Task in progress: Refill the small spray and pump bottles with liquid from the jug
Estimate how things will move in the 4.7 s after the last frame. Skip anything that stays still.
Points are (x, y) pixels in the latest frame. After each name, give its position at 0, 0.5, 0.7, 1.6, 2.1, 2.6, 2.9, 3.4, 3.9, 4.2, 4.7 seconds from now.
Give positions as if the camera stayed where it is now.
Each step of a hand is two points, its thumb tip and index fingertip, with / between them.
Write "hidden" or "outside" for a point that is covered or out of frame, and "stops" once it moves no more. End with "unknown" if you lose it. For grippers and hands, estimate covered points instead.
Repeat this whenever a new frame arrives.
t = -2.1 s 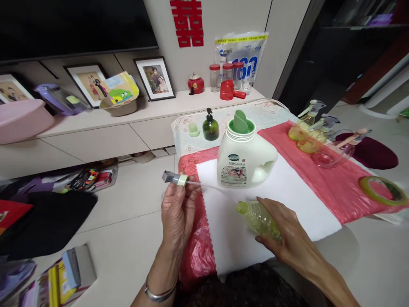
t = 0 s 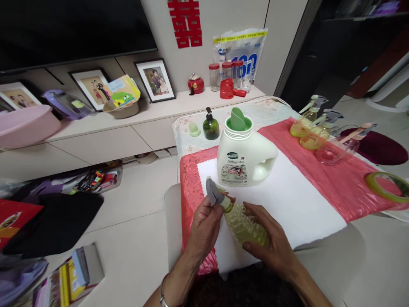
yellow ribbed plastic bottle: (245, 224) (244, 226) (244, 226) (243, 230) (243, 234) (245, 240) (245, 236) (245, 235) (247, 235) (245, 234) (248, 236)
left hand: (224, 205)/(226, 195) (224, 203)/(225, 193) (224, 203)/(221, 189) (223, 204)/(224, 192) (217, 199)/(226, 194) (222, 208)/(223, 202) (224, 201)/(230, 194) (222, 201)/(227, 194) (219, 197)/(224, 195) (219, 198)/(222, 195) (221, 203)/(225, 192)
right hand: (243, 239)/(244, 205) (241, 238)/(244, 206) (240, 238)/(244, 205) (245, 240)/(241, 206) (249, 241)/(237, 209) (257, 236)/(237, 218) (256, 237)/(239, 212) (253, 236)/(237, 209) (253, 231)/(236, 212) (253, 232)/(236, 212) (255, 228)/(238, 212)

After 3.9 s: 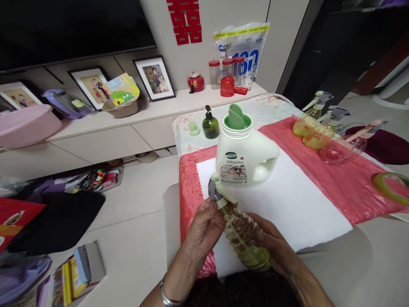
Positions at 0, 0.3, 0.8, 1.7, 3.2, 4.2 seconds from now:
yellow ribbed plastic bottle: (246, 239) (244, 238) (247, 240) (246, 218) (235, 216) (235, 216)
grey and pale green spray head: (217, 190) (215, 190) (218, 197) (211, 190) (199, 185) (202, 182)
left hand: (217, 200)/(223, 197) (217, 200)/(220, 196) (218, 205)/(223, 194) (214, 194)/(214, 186) (202, 192)/(205, 185) (205, 191)/(207, 189)
right hand: (253, 236)/(235, 214) (252, 236)/(235, 215) (255, 232)/(237, 215) (270, 210)/(258, 199) (255, 222)/(241, 203) (243, 233)/(246, 203)

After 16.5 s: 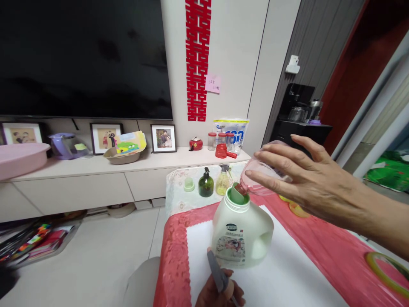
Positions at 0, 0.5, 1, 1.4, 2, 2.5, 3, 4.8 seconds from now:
clear pink plastic bottle: (265, 170) (314, 269) outside outside outside outside outside outside
grey and peach spray head: hidden (206, 263) (184, 254) (177, 256) (206, 271) (212, 276) (212, 278) (198, 269)
right hand: (281, 178)/(251, 173) (319, 294)/(305, 235) outside/(280, 284) outside/(273, 281) outside/(257, 284) outside/(254, 284) outside/(265, 289) outside/(253, 291)

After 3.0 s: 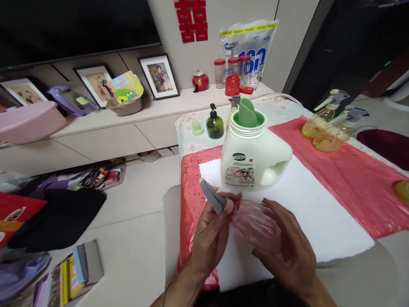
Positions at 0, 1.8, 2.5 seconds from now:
clear pink plastic bottle: (257, 224) (246, 228) (246, 229)
grey and peach spray head: (216, 198) (203, 191) (206, 193)
left hand: (226, 209)/(228, 195) (205, 199)/(215, 190) (210, 199)/(217, 191)
right hand: (256, 243)/(270, 206) (265, 237)/(257, 206) (257, 251)/(259, 210)

